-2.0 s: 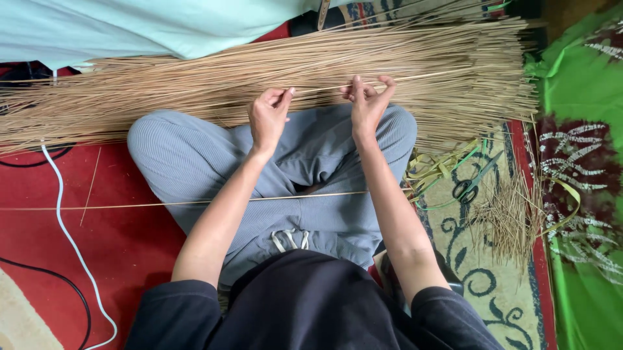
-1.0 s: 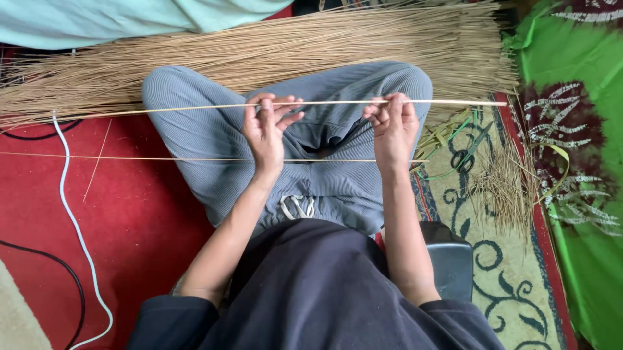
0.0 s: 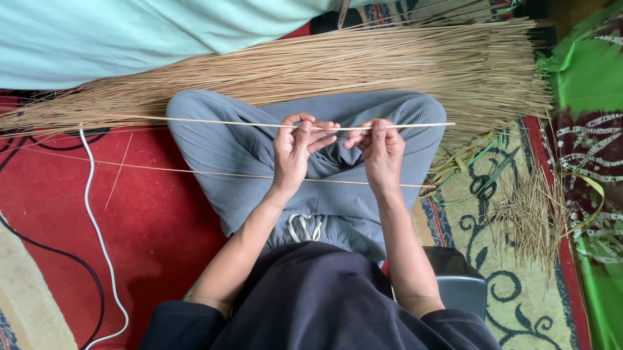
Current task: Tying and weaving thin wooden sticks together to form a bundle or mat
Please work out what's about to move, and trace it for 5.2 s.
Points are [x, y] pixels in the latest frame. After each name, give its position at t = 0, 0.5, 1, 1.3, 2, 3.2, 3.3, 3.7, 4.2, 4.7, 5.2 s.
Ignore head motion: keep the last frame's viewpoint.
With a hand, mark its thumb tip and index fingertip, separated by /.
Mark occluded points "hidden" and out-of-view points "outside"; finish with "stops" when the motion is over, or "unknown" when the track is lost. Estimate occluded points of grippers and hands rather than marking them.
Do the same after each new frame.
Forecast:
long thin wooden stick: [197, 120] [203, 125] [214, 125] [217, 124] [213, 116] [214, 113] [208, 111] [193, 110] [181, 103] [179, 118] [183, 94]
left hand: [302, 122]/[311, 118] [297, 117]/[303, 110] [302, 119]/[310, 119] [295, 115]/[305, 115] [318, 126]/[305, 111] [298, 114]/[319, 106] [284, 110]/[306, 112] [289, 110]/[312, 115] [295, 110]/[316, 120] [296, 110]/[315, 115] [301, 109]/[318, 115]
right hand: [384, 123]/[366, 126] [372, 121]/[369, 113] [348, 128]/[377, 103] [351, 127]/[380, 105] [400, 118]/[387, 118] [406, 116]/[387, 115] [418, 115]/[392, 111] [404, 116]/[378, 115] [387, 119]/[363, 123] [405, 121]/[380, 116] [404, 119]/[383, 123]

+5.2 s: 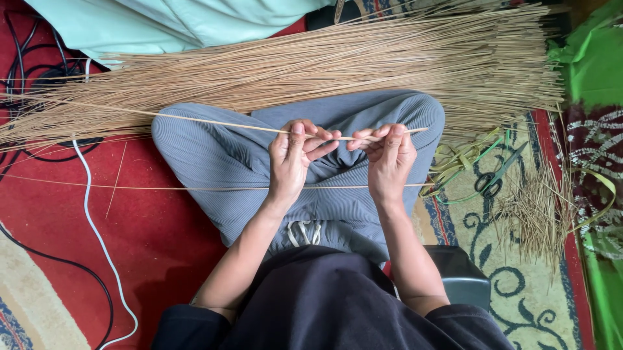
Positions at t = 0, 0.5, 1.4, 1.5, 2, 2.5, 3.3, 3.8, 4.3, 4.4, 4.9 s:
long thin wooden stick: [173, 117] [156, 139] [180, 130] [181, 125] [209, 137] [214, 136] [230, 130] [268, 131] [265, 128] [268, 128] [286, 125]
left hand: [295, 125]/[313, 130] [279, 129]/[301, 130] [237, 124]/[258, 121] [241, 125]/[262, 126] [259, 128]/[284, 133] [268, 128]/[289, 135] [256, 123]/[279, 132] [252, 121]/[273, 132] [254, 120]/[277, 130] stops
right hand: [402, 131]/[380, 135] [414, 130]/[393, 118] [464, 122]/[437, 107] [467, 125]/[438, 116] [405, 125]/[379, 127] [402, 126]/[379, 128] [392, 124]/[373, 124] [384, 126]/[367, 128] [390, 123]/[373, 121] [381, 123]/[374, 118] [388, 118]/[388, 115]

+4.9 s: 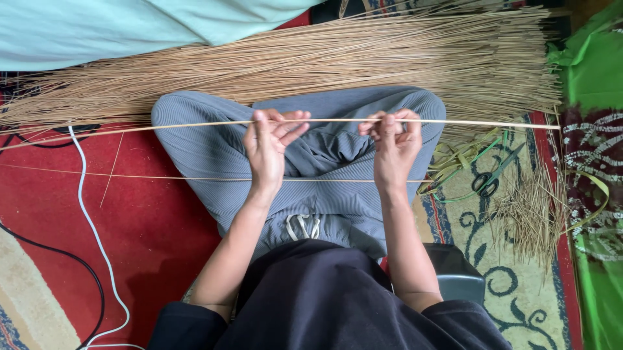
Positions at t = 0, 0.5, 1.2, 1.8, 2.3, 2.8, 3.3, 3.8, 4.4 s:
long thin wooden stick: [290, 121] [320, 127] [333, 123] [359, 132] [370, 128] stops
left hand: [255, 113]/[279, 120] [257, 114]/[281, 126] [239, 115]/[269, 122] [264, 117]/[293, 126] [241, 118]/[272, 128] [221, 114]/[254, 124] [211, 114]/[242, 124] [205, 114]/[230, 122] [199, 116]/[209, 96]
right hand: [393, 115]/[393, 112] [394, 125]/[374, 127] [400, 118]/[379, 121] [373, 124]/[354, 129] [390, 120]/[373, 127] [408, 120]/[390, 124] [422, 118]/[403, 122] [424, 118]/[406, 122] [432, 118]/[415, 122]

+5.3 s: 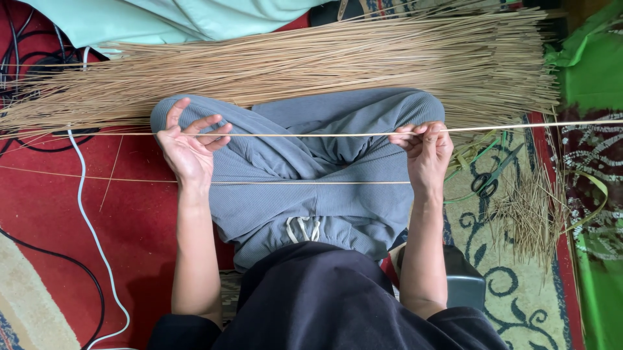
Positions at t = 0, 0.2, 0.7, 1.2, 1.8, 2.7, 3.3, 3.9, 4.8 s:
long thin wooden stick: [380, 134] [380, 129] [381, 128] [380, 125] [352, 135] [270, 134] [240, 129] [221, 129] [179, 131]
left hand: [173, 123]/[183, 102] [171, 121]/[185, 105] [170, 113]/[195, 118] [184, 112]/[213, 113] [225, 122]/[253, 131] [249, 126]/[267, 127] [227, 121]/[246, 119] [254, 121]/[275, 125] [258, 118]/[279, 124]
right hand: [440, 127]/[422, 131] [440, 128]/[422, 130] [444, 126]/[426, 128] [446, 125]/[428, 127] [422, 127]/[403, 129] [390, 129]/[373, 134] [406, 126]/[386, 128] [380, 122]/[362, 121] [391, 118]/[369, 115]

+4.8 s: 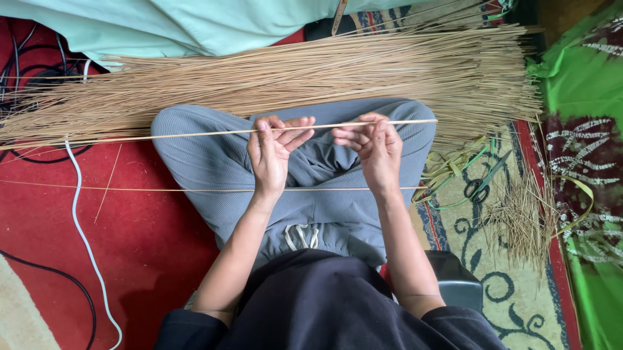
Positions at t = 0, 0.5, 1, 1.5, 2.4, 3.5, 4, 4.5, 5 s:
long thin wooden stick: [180, 135] [179, 121] [177, 127] [162, 117] [154, 119] [162, 116] [166, 130] [176, 115] [196, 127]
left hand: [257, 122]/[278, 127] [267, 120]/[286, 127] [269, 121]/[286, 128] [284, 123]/[299, 133] [279, 125]/[297, 133] [265, 124]/[286, 134] [277, 128]/[298, 134] [274, 127]/[297, 135] [253, 122]/[277, 127]
right hand: [386, 121]/[365, 118] [396, 123]/[374, 123] [389, 125]/[369, 125] [391, 129]/[366, 132] [384, 128]/[361, 133] [400, 130]/[379, 134] [383, 134]/[362, 135] [390, 130]/[370, 134] [398, 126]/[375, 127]

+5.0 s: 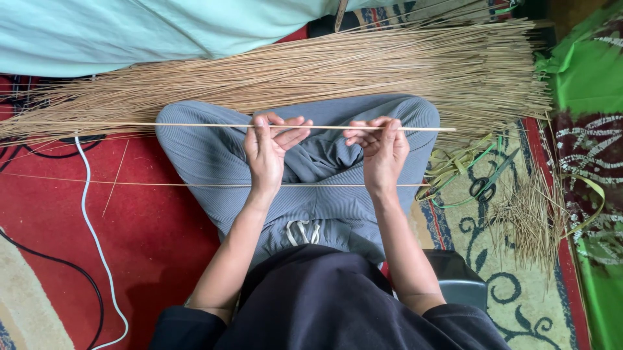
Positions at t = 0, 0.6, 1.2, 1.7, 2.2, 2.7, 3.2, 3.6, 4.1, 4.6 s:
long thin wooden stick: [197, 124] [205, 131] [236, 128] [244, 132] [267, 130] [269, 130] [276, 130] [283, 129] stops
left hand: [254, 120]/[278, 124] [270, 126]/[291, 133] [256, 127]/[282, 135] [245, 123]/[276, 130] [241, 120]/[272, 130] [226, 118]/[256, 128] [206, 117]/[235, 125] [189, 118]/[217, 125] [181, 120]/[211, 127] [167, 121]/[194, 127]
right hand: [399, 123]/[376, 125] [401, 125]/[374, 130] [405, 123]/[378, 131] [408, 125]/[381, 128] [424, 116]/[397, 125] [436, 115]/[408, 123] [443, 117]/[415, 124] [450, 118]/[423, 125] stops

